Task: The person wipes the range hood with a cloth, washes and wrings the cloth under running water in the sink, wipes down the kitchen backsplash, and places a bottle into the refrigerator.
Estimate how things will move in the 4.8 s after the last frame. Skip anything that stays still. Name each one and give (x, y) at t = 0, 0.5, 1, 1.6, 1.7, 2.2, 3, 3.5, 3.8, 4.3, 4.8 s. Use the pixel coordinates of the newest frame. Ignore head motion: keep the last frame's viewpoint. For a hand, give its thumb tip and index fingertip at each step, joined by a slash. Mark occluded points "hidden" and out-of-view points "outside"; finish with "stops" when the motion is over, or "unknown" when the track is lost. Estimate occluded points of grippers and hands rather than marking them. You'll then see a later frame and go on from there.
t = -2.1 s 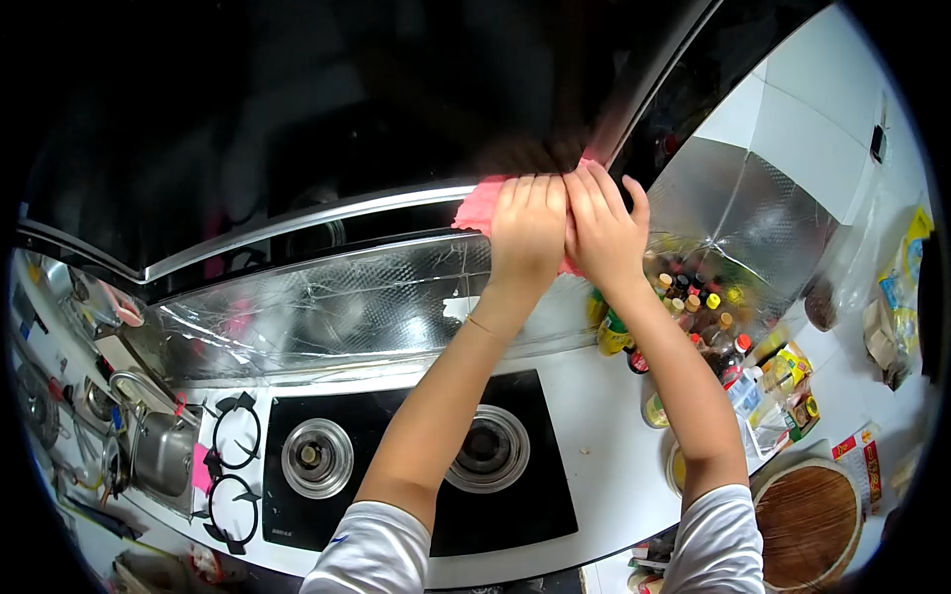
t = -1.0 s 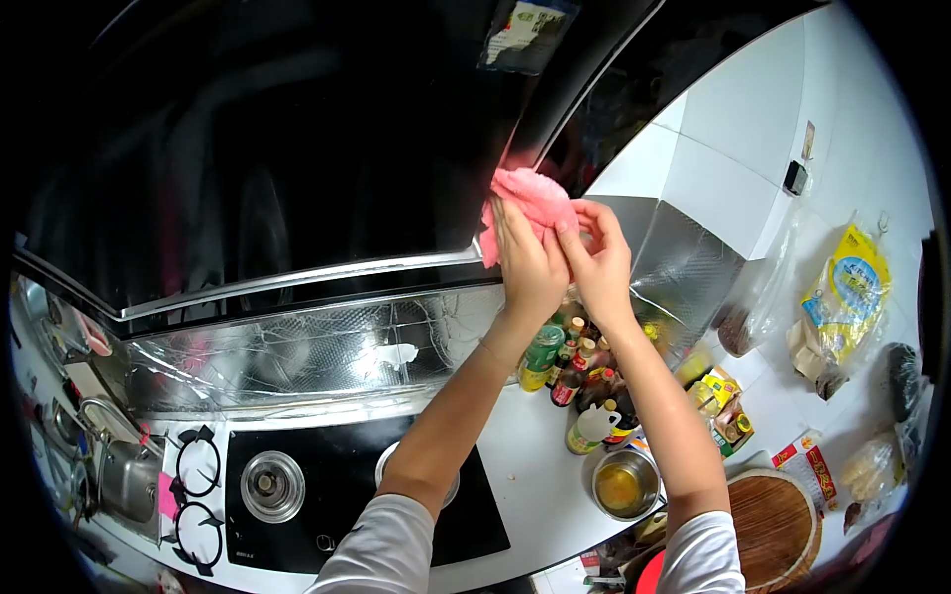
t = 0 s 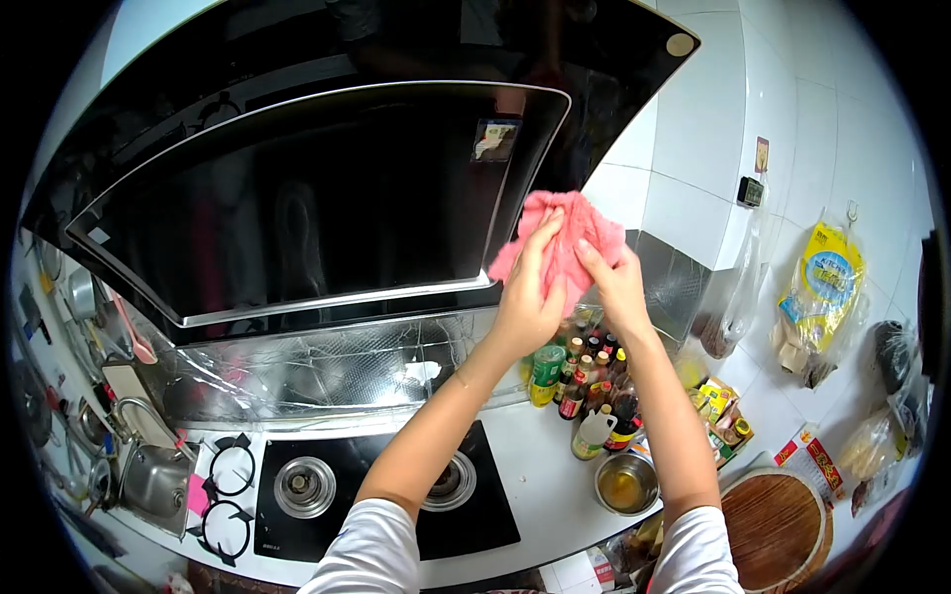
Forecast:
pink cleaning cloth: (562, 242) (516, 362) (456, 401) (472, 162) (459, 162) (453, 153) (449, 148) (425, 241) (335, 164) (323, 156) (384, 286)
left hand: (556, 274)/(558, 221) (489, 364)/(485, 342) (436, 356)/(438, 349) (305, 345)/(300, 330) (280, 351)/(279, 342) (275, 347)/(273, 338) (263, 360)/(264, 354) (258, 345)/(259, 340) (255, 340)/(256, 333) (205, 351)/(205, 347) (234, 363)/(234, 359)
right hand: (576, 248)/(580, 223) (545, 317)/(524, 305) (508, 370)/(455, 367) (426, 175)/(459, 116) (397, 168)/(454, 119) (409, 174)/(406, 133) (409, 167)/(390, 140) (414, 258)/(385, 249) (318, 180)/(284, 164) (307, 165)/(283, 148) (383, 303)/(354, 294)

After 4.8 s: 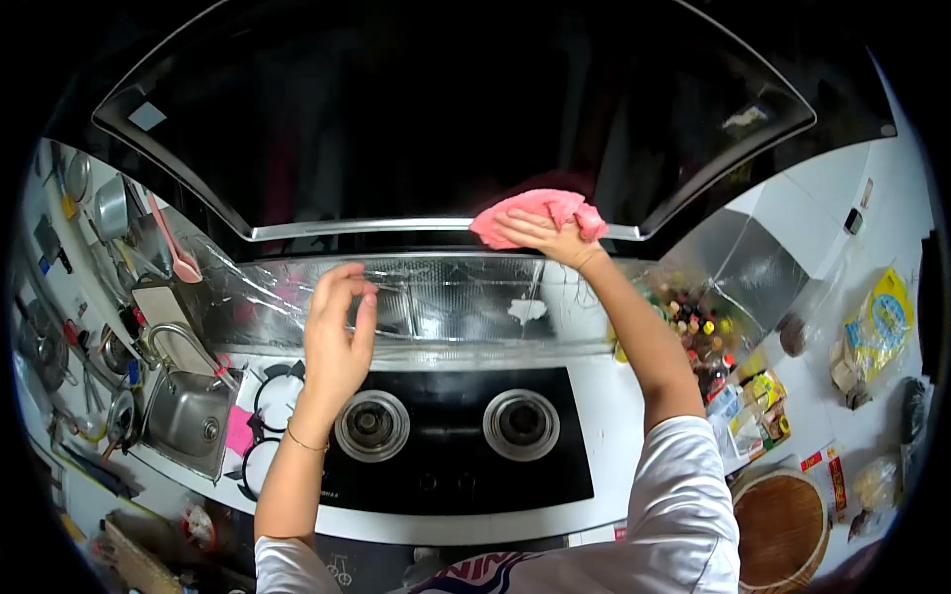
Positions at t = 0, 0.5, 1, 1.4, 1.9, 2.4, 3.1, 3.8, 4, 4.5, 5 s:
pink cleaning cloth: (538, 217) (568, 211) (656, 234) (541, 265) (492, 49) (392, 47) (178, 107) (189, 133) (211, 187) (221, 168) (244, 160)
left hand: (370, 298)/(367, 292) (470, 284)/(472, 271) (449, 292)/(447, 283) (553, 290)/(544, 244) (598, 120)/(570, 36) (468, 80)/(461, 5) (253, 95)/(174, 68) (253, 130)/(186, 106) (254, 168)/(195, 164) (277, 143)/(202, 144) (294, 120)/(222, 131)
right hand: (532, 236)/(502, 220) (566, 200)/(529, 202) (641, 254)/(625, 229) (545, 290)/(560, 253) (583, 349)/(587, 317) (609, 353)/(605, 332) (507, 314)/(502, 310) (486, 334)/(473, 338) (509, 335)/(496, 338) (501, 344)/(488, 347) (536, 368)/(521, 374)

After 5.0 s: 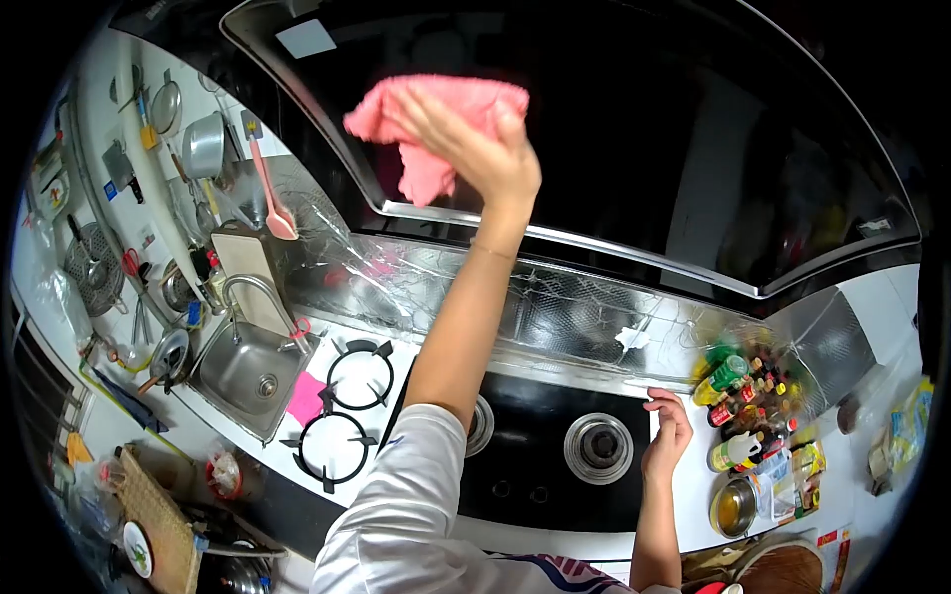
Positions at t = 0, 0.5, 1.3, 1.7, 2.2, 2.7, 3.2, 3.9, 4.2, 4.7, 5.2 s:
pink cleaning cloth: (437, 128) (489, 210) (554, 238) (628, 215) (508, 221) (571, 220) (578, 203) (410, 155) (555, 212) (393, 205) (495, 220)
left hand: (510, 103)/(413, 86) (538, 208)/(478, 184) (593, 252)/(559, 217) (654, 244)/(674, 211) (546, 235)/(518, 206) (598, 245)/(560, 198) (611, 233)/(629, 197) (478, 154)/(425, 118) (596, 236)/(609, 210) (435, 209)/(411, 186) (538, 210)/(492, 193)
right hand: (665, 407)/(649, 410) (662, 430)/(647, 430) (682, 455)/(670, 451) (695, 457)/(683, 451) (692, 464)/(681, 460) (688, 438)/(676, 436) (684, 402)/(670, 398) (648, 401)/(634, 396) (647, 359)/(634, 356) (632, 349)/(622, 347) (641, 358)/(629, 355)

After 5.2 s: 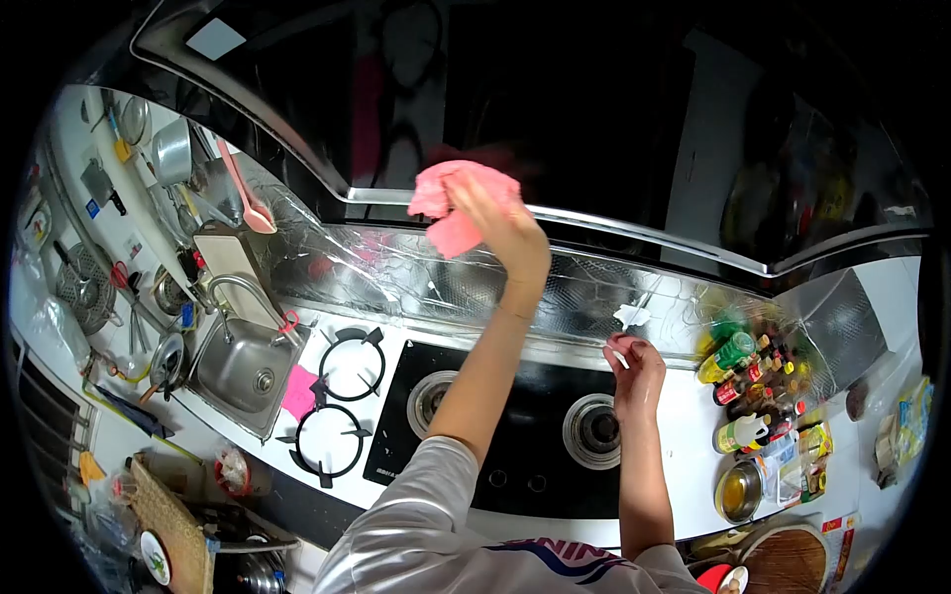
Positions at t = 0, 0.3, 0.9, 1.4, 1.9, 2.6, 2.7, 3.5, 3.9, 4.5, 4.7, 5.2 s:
pink cleaning cloth: (462, 200) (569, 217) (727, 260) (764, 274) (756, 339) (745, 348) (775, 352) (920, 284) (844, 273) hidden (839, 276) hidden
right hand: (638, 346)/(625, 343) (688, 345)/(676, 340) (752, 370)/(746, 363) (755, 373)/(749, 368) (793, 349)/(770, 332) (754, 357)/(761, 335) (763, 376)/(767, 341) unknown

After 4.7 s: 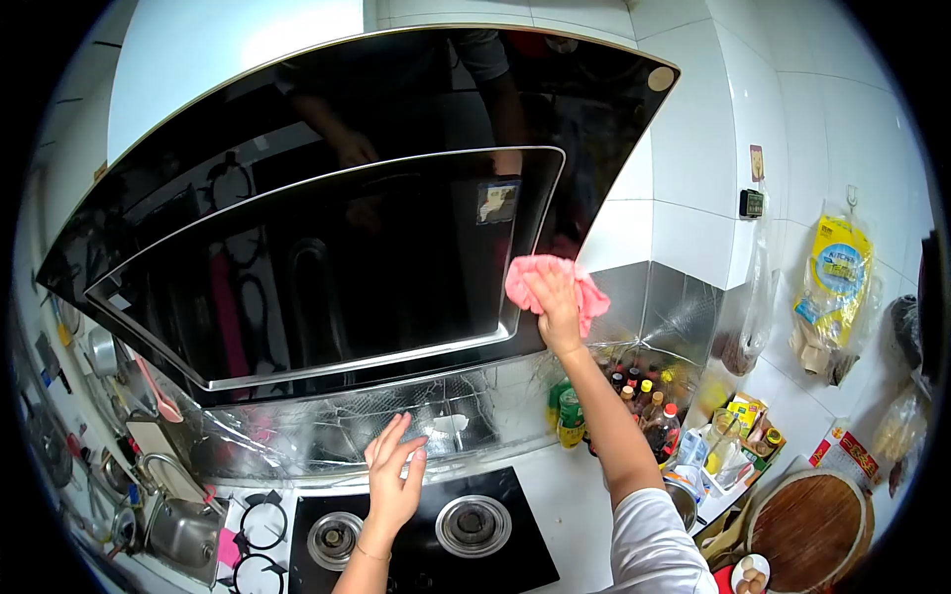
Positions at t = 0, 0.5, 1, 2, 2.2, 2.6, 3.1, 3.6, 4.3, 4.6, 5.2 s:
pink cleaning cloth: (554, 291) (554, 150) (187, 198) (60, 284) (68, 305) (135, 353) (205, 397) (254, 401) (421, 378) (499, 362) (545, 392)
left hand: (422, 453)/(425, 443) (343, 468)/(346, 458) (255, 467)/(256, 455) (163, 476)/(167, 471) (157, 478)/(161, 474) (164, 490)/(166, 486) (181, 502)/(183, 498) (198, 498)/(203, 495) (295, 479)/(301, 477) (349, 473)/(353, 471) (381, 468)/(388, 467)
right hand: (547, 301)/(531, 276) (561, 139)/(604, 124) (187, 199)/(170, 150) (63, 276)/(43, 262) (64, 306)/(50, 296) (129, 358)/(115, 348) (198, 405)/(181, 395) (247, 413)/(230, 405) (412, 392)/(388, 384) (489, 377)/(466, 368) (565, 375)/(562, 368)

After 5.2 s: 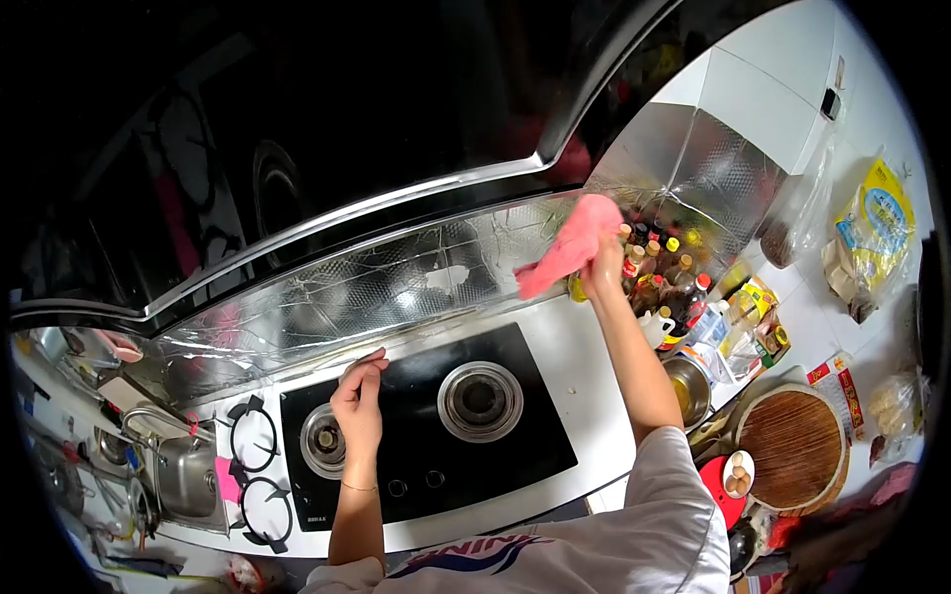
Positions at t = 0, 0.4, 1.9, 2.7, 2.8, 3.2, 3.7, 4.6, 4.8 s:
pink cleaning cloth: (574, 242) (552, 230) (529, 220) (495, 217) (490, 220) (421, 235) (311, 273) (190, 326) (179, 331)
left hand: (374, 371)/(382, 367) (364, 379)/(372, 375) (434, 336)/(440, 326) (450, 231)/(459, 220) (439, 229)/(456, 216) (369, 245)/(386, 225) (267, 283)/(277, 262) (164, 336)/(170, 321) (155, 337)/(160, 324)
right hand: (601, 224)/(596, 213) (592, 198)/(575, 181) (538, 194)/(532, 199) (512, 199)/(509, 196) (508, 200)/(503, 197) (437, 216)/(430, 218) (319, 254)/(328, 249) (190, 312)/(200, 311) (177, 320)/(183, 320)

